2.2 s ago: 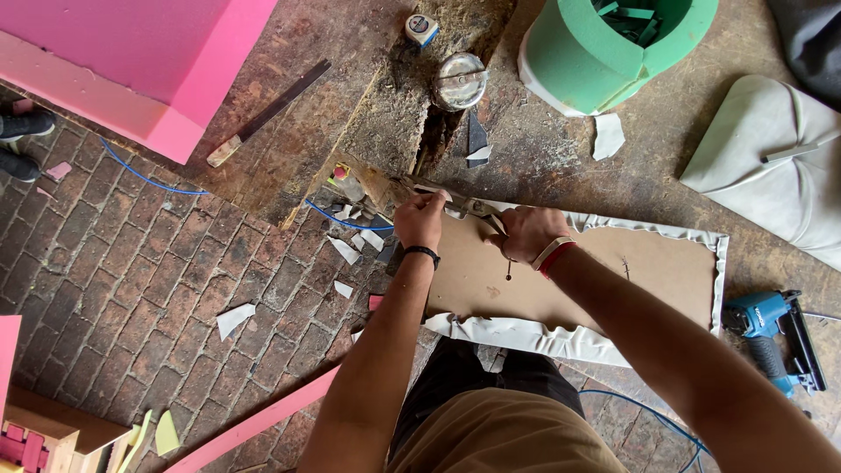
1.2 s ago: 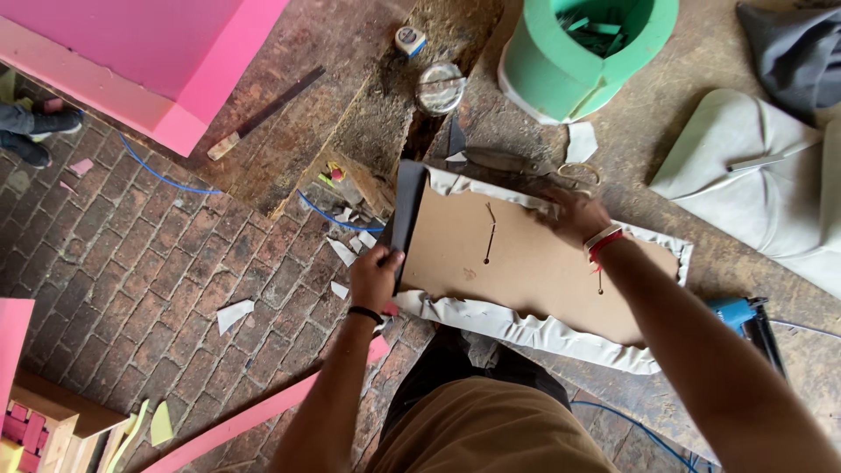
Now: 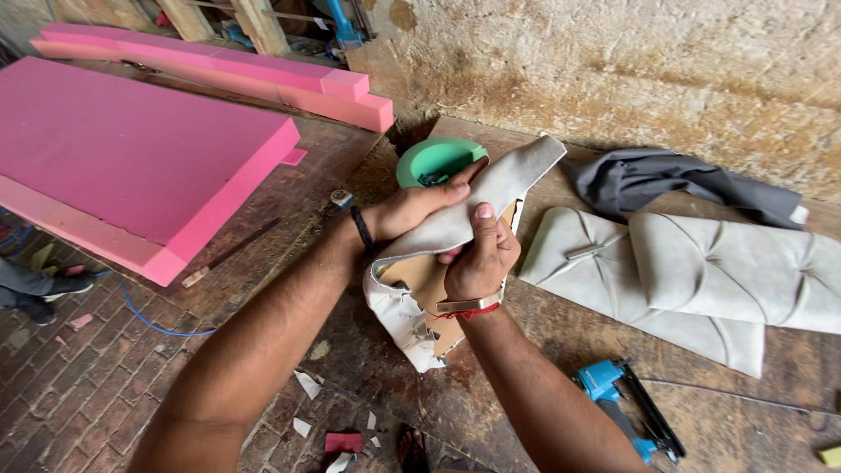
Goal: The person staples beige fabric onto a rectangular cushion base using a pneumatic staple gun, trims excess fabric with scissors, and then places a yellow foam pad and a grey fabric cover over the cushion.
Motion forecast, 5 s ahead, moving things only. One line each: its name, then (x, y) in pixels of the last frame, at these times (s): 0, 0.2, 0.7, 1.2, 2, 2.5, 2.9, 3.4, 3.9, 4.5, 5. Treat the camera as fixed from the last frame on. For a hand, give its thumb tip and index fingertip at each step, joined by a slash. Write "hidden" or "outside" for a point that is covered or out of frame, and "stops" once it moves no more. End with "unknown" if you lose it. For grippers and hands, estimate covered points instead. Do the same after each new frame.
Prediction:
beige tufted cushion with board backing: (447, 263) (423, 255) (416, 250) (427, 255) (437, 294) (460, 329) (483, 362) (478, 323) (457, 293) (464, 281) (469, 297)
blue pneumatic staple gun: (620, 405) (620, 405) (622, 403) (554, 316) (560, 337) (585, 385) stops
left hand: (464, 180)/(488, 162) (448, 184)/(445, 152) (415, 211)/(412, 182) (429, 228)/(421, 183) (442, 273)/(439, 227) (536, 193)/(557, 199) (573, 267)/(586, 282) (595, 264)/(585, 279) (543, 193)/(571, 211) (531, 195)/(526, 205) (520, 211)/(498, 201)
right hand: (491, 209)/(464, 222) (461, 191)/(437, 200) (574, 434)/(625, 405) (535, 344)/(540, 308) (552, 362)/(568, 346) (551, 332)/(552, 316) (581, 309)/(570, 306) (585, 286)/(572, 292) (554, 235)/(528, 247) (535, 214)/(513, 222) (519, 280)/(519, 297)

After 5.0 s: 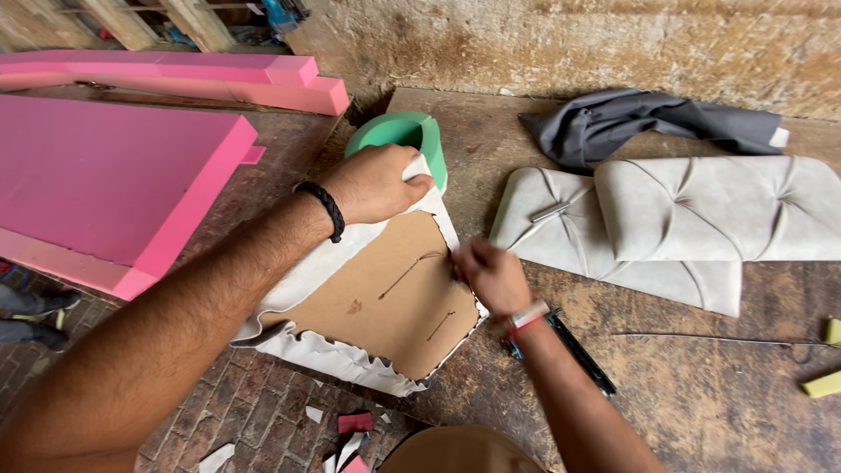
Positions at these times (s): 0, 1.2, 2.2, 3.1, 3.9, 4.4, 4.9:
beige tufted cushion with board backing: (378, 286) (394, 306) (380, 309) (381, 292) (380, 267) (382, 275) (386, 270)
blue pneumatic staple gun: (559, 344) (520, 270) (516, 300) (369, 405) (404, 406) (360, 389) (417, 376)
left hand: (429, 184)/(410, 176) (437, 202)/(425, 173) (396, 256)/(415, 167) (226, 313)/(290, 259) (303, 307)/(274, 252) (299, 318)/(267, 261) (310, 296)/(293, 253)
right hand: (457, 254)/(462, 271) (496, 306)/(492, 265) (490, 350)/(498, 288) (383, 449)/(373, 399) (381, 441)/(396, 413) (343, 435)/(351, 404) (374, 415)/(395, 403)

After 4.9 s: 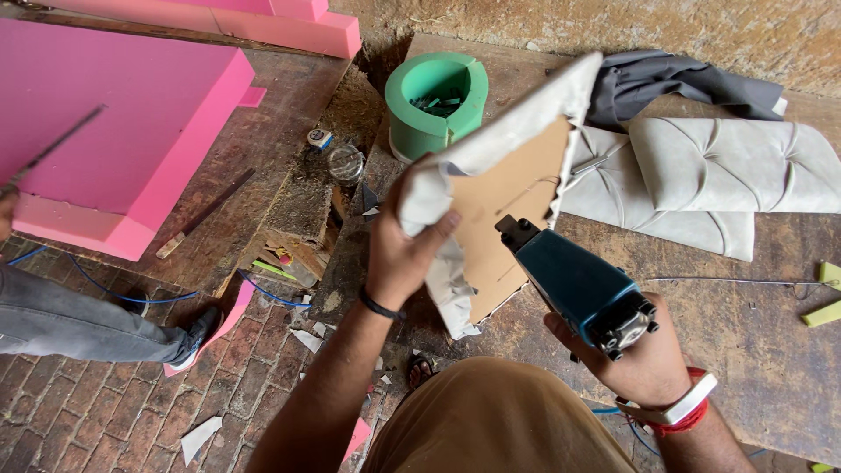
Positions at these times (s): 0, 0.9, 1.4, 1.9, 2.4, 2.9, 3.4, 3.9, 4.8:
beige tufted cushion with board backing: (499, 197) (515, 289) (515, 289) (515, 289) (515, 289) (515, 289) (515, 289) (513, 292) (578, 173)
blue pneumatic staple gun: (578, 289) (652, 268) (714, 269) (693, 278) (717, 274) (742, 277) (579, 256) (551, 316) (593, 269)
strip of metal staples: (587, 164) (587, 164) (587, 164) (597, 178) (717, 235) hidden hidden hidden hidden
left hand: (450, 214)/(426, 169) (596, 301)/(575, 251) (583, 274)/(565, 274) (586, 186)/(581, 181) (712, 241)/(702, 237) (630, 306)/(637, 303) (505, 270)/(543, 292) (422, 302)/(420, 307) (539, 206)/(512, 138)
right hand: (548, 325)/(561, 315) (643, 285)/(617, 257) (736, 275)/(709, 248) (712, 291)/(691, 269) (734, 286)/(707, 262) (759, 284)/(734, 254) (586, 274)/(549, 257) (538, 336)/(534, 323) (575, 306)/(585, 294)

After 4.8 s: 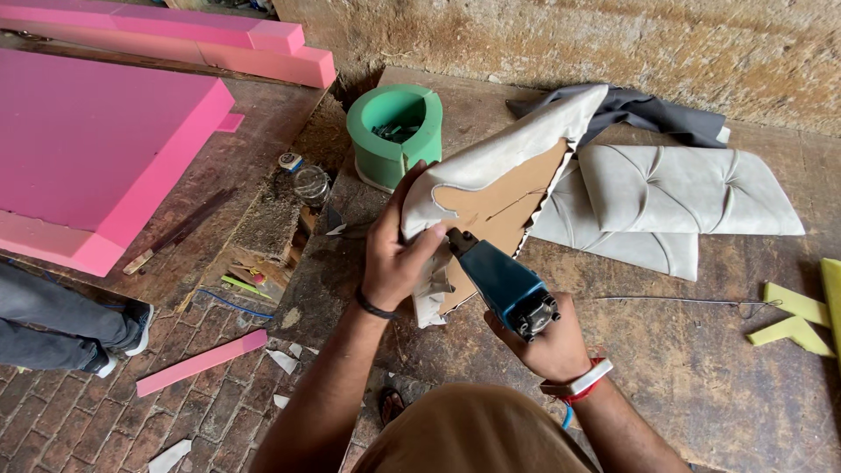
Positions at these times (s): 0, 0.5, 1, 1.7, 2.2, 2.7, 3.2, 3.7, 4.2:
blue pneumatic staple gun: (506, 285) (460, 300) (501, 293) (497, 283) (493, 271) (480, 292) (518, 290) (501, 265) (494, 278)
left hand: (437, 226)/(418, 165) (393, 205)/(404, 163) (419, 216)/(405, 159) (383, 176)/(438, 152) (435, 206)/(427, 150) (443, 226)/(426, 157) (425, 173)/(465, 194) (448, 203)/(451, 141) (436, 213)/(433, 155)
right hand: (488, 320)/(500, 309) (451, 333)/(463, 321) (472, 324)/(486, 323) (475, 321)/(489, 316) (473, 307)/(482, 289) (470, 334)/(489, 328) (491, 325)/(501, 303) (483, 304)/(495, 276) (477, 317)/(489, 296)

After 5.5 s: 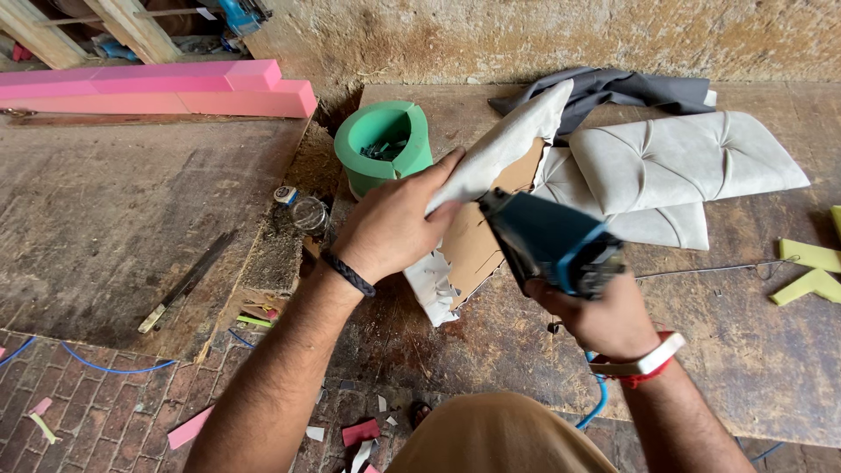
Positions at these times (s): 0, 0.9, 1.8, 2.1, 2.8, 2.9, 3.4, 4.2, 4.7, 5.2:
beige tufted cushion with board backing: (489, 204) (491, 209) (496, 224) (484, 219) (460, 199) (450, 196) (463, 228) (441, 325) (447, 334) (447, 334)
blue pneumatic staple gun: (549, 246) (532, 260) (618, 222) (609, 227) (594, 237) (593, 251) (625, 307) (621, 315) stops
left hand: (452, 210)/(452, 147) (448, 239)/(468, 142) (452, 242)/(475, 158) (437, 230)/(448, 158) (418, 194)/(402, 154) (409, 191)/(393, 164) (398, 220)/(396, 175) (343, 357)/(328, 336) (420, 384)/(422, 366) (423, 377)/(408, 347)
right hand: (533, 289)/(537, 243) (511, 306)/(520, 250) (591, 260)/(583, 225) (588, 264)/(593, 226) (585, 259)/(597, 252) (585, 273)/(600, 252) (587, 305)/(593, 289) (501, 328)/(500, 343) (502, 345)/(489, 340) (488, 335)/(482, 325)

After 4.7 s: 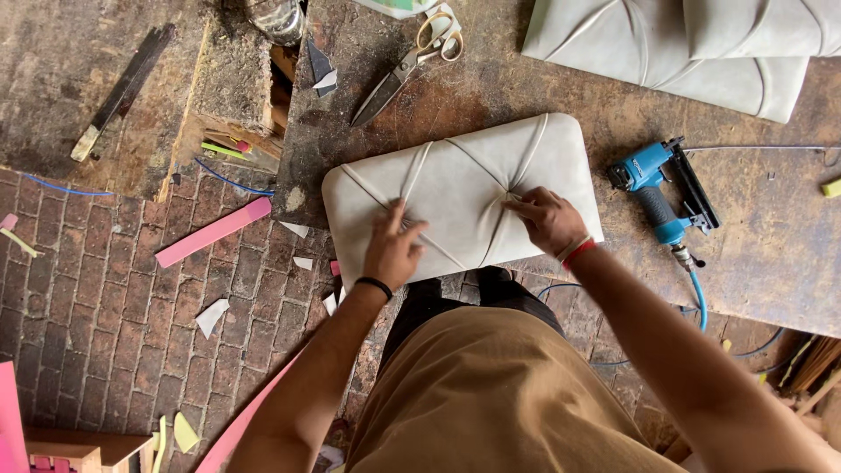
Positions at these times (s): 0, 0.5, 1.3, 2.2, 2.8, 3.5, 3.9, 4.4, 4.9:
beige tufted cushion with board backing: (460, 197) (460, 197) (449, 205) outside outside outside outside outside outside
beige tufted cushion: (769, 26) (769, 26) (769, 26) (769, 26) (769, 26) (740, 11) outside outside outside
left hand: (420, 246)/(423, 227) (423, 239)/(409, 206) (324, 240)/(331, 238) (666, 30)/(632, 45) (658, 78)/(648, 67) (761, 52)/outside (767, 58)/(767, 4) (678, 90)/(675, 37) (615, 76)/(616, 25)
right hand: (517, 213)/(503, 206) (502, 199)/(497, 188) (550, 188)/(590, 171) outside outside outside outside outside (777, 10)/outside

